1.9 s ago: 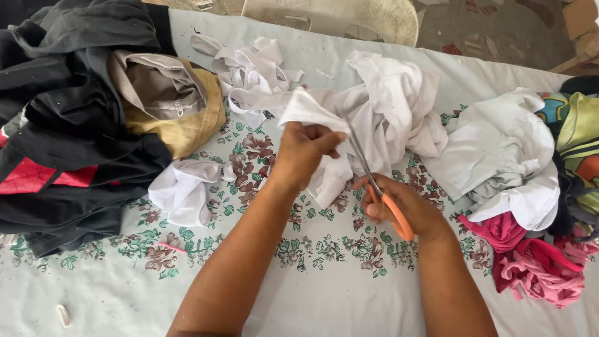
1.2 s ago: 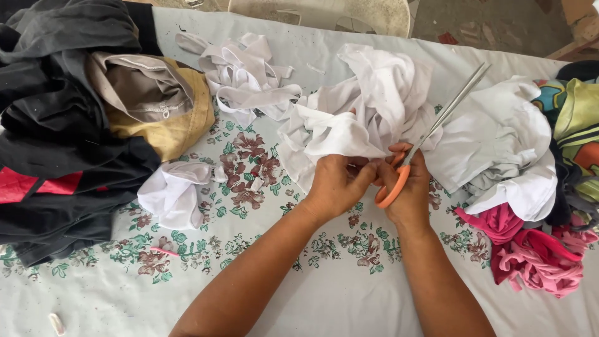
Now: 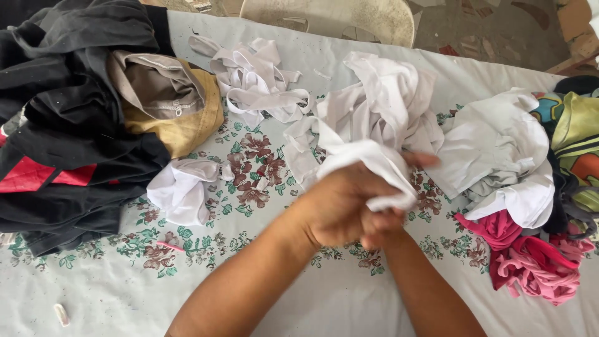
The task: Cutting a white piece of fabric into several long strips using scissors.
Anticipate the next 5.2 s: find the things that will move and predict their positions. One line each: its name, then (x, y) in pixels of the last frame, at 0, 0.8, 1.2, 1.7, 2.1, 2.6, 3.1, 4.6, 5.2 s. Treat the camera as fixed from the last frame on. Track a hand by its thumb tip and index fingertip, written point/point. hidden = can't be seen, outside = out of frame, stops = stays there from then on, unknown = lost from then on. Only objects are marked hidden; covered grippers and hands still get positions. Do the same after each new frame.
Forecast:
orange-handled scissors: (390, 158) (354, 166) (349, 170) (385, 168) (339, 173) (499, 172) (476, 152) (452, 163) (449, 150)
narrow white fabric piece: (360, 161) (310, 158) (311, 137) (319, 226) (316, 224) (373, 155) (371, 163) (381, 170) (358, 177)
left hand: (397, 187)/(430, 163) (304, 172)/(300, 164) (323, 156)/(321, 151) (351, 199)/(356, 184) (309, 185)/(314, 181) (326, 156)/(330, 149) (308, 150)/(312, 141) (384, 187)/(377, 149) (371, 158)/(375, 163)
right hand: (344, 203)/(348, 171) (340, 192)/(351, 173) (335, 196)/(345, 185) (352, 200)/(368, 181) (333, 209)/(345, 181) (450, 155)/(473, 162) (431, 146)/(459, 150) (399, 173)/(418, 162) (403, 159)/(421, 150)

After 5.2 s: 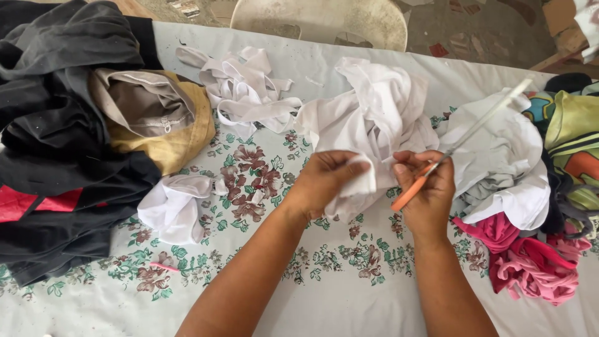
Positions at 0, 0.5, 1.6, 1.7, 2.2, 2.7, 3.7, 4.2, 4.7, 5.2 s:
orange-handled scissors: (444, 157) (431, 164) (428, 166) (427, 164) (433, 159) (444, 162) (443, 158) (444, 160) (414, 158) (380, 172)
narrow white fabric piece: (356, 185) (363, 186) (366, 192) (366, 198) (370, 195) (372, 196) (366, 191) (356, 206) (347, 202) (331, 189)
left hand: (368, 167)/(371, 171) (372, 175)/(368, 173) (370, 181)/(361, 186) (372, 176)/(356, 184) (379, 194)/(374, 181) (374, 191)/(371, 177) (362, 177)/(360, 170) (364, 192)/(357, 172) (358, 168)/(357, 170) (341, 154)/(339, 136)
right hand: (399, 167)/(417, 158) (379, 188)/(397, 173) (382, 186)/(396, 170) (382, 186)/(397, 165) (392, 183)/(408, 168) (396, 176)/(411, 161) (393, 171)/(410, 161) (390, 176)/(407, 166) (371, 183)/(384, 167) (366, 201)/(364, 166)

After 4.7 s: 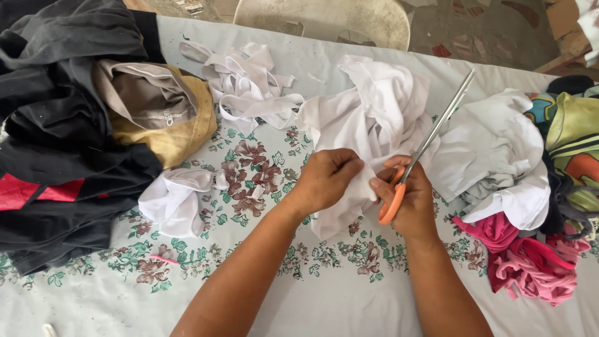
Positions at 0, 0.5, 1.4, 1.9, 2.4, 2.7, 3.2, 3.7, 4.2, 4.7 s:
orange-handled scissors: (416, 157) (382, 171) (370, 174) (406, 159) (422, 162) (432, 161) (451, 154) (471, 157) (474, 155) (473, 152)
narrow white fabric piece: (348, 201) (333, 188) (338, 178) (347, 184) (353, 186) (356, 191) (372, 181) (372, 183) (373, 185) (377, 187)
left hand: (360, 167)/(359, 169) (344, 153)/(341, 135) (346, 140)/(329, 106) (351, 153)/(357, 143) (352, 147)/(354, 135) (366, 159)/(366, 155) (362, 175)/(375, 136) (358, 170)/(362, 169) (370, 191)/(365, 185) (363, 192)/(365, 185)
right hand: (373, 182)/(386, 166) (368, 200)/(366, 165) (361, 209)/(358, 170) (367, 180)/(378, 159) (371, 178)/(391, 163) (381, 171)/(396, 160) (401, 170)/(419, 156) (416, 167)/(439, 155) (418, 170)/(442, 154) (420, 171)/(441, 148)

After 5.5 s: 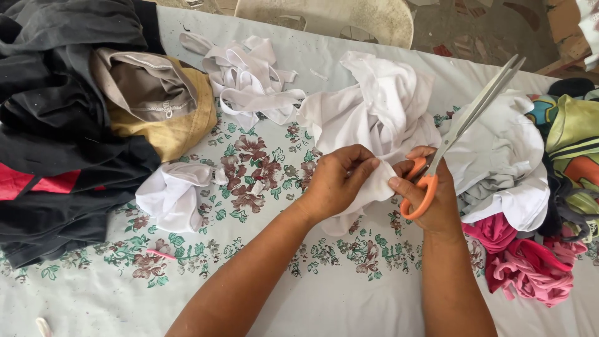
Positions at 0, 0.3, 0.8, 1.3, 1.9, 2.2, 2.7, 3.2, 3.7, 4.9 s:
orange-handled scissors: (444, 148) (452, 151) (481, 146) (494, 149) (483, 146) (457, 146) (427, 151) (422, 147) (367, 167) (356, 168)
narrow white fabric piece: (367, 192) (375, 197) (384, 190) (389, 188) (382, 185) (357, 174) (348, 192) (342, 182) (336, 153) (328, 159)
left hand: (378, 164)/(374, 164) (381, 171)/(381, 166) (353, 186)/(369, 180) (352, 192)/(367, 189) (360, 198)/(330, 195) (320, 175)/(322, 162) (375, 194)/(368, 184) (376, 188)/(366, 181) (344, 127)/(348, 132) (342, 127)/(344, 136)
right hand: (394, 181)/(410, 155) (397, 177)/(417, 160) (420, 173)/(441, 150) (436, 171)/(457, 147) (431, 159)/(453, 139) (411, 161)/(429, 142) (381, 181)/(394, 156) (383, 180)/(393, 156) (351, 208)/(350, 155) (339, 202)/(338, 169)

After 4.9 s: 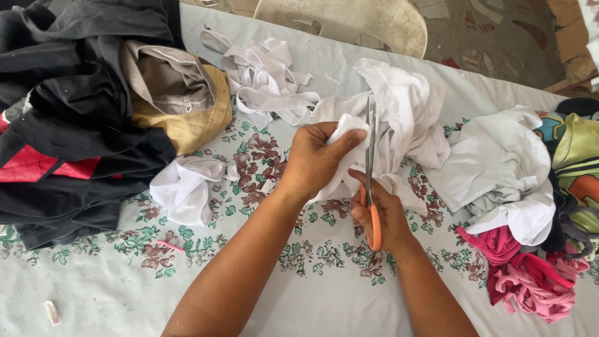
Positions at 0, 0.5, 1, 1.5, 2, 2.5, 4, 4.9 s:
orange-handled scissors: (370, 174) (372, 176) (368, 181) (368, 184) (366, 186) (368, 185) (413, 165) (437, 168)
narrow white fabric piece: (344, 164) (345, 167) (334, 168) (326, 172) (326, 182) (328, 180) (343, 193) (334, 183)
left hand: (361, 133)/(361, 142) (363, 141)/(359, 149) (348, 139)/(346, 139) (342, 147)/(340, 146) (347, 169)/(347, 161) (347, 165)/(344, 163) (386, 182)/(385, 182) (390, 181)/(389, 174)
right hand: (351, 207)/(351, 174) (355, 205)/(354, 174) (356, 211)/(352, 180) (361, 218)/(354, 187) (362, 233)/(355, 185) (365, 228)/(357, 187) (381, 194)/(383, 168) (396, 179)/(411, 157)

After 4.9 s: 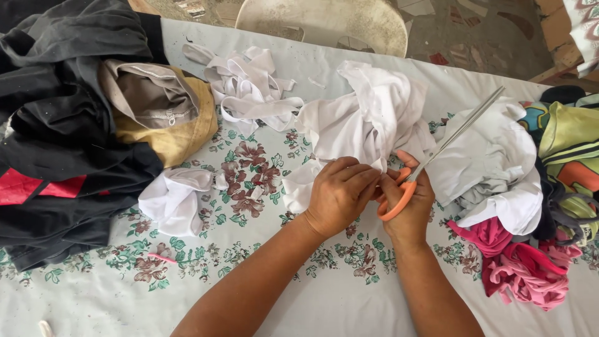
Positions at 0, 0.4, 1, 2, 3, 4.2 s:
orange-handled scissors: (424, 164) (422, 163) (430, 159) (431, 164) (402, 158) (413, 162)
narrow white fabric piece: (323, 185) (322, 184) (341, 182) (340, 183) (343, 181) (350, 157)
left hand: (376, 180)/(375, 173) (373, 178)/(369, 166) (363, 172)/(368, 172) (370, 175)/(367, 177) (359, 185)/(353, 151) (366, 168)/(365, 153)
right hand: (385, 177)/(398, 154) (384, 184)/(398, 152) (387, 175)/(402, 153) (382, 178)/(400, 160) (367, 187)/(377, 162) (388, 177)/(385, 164)

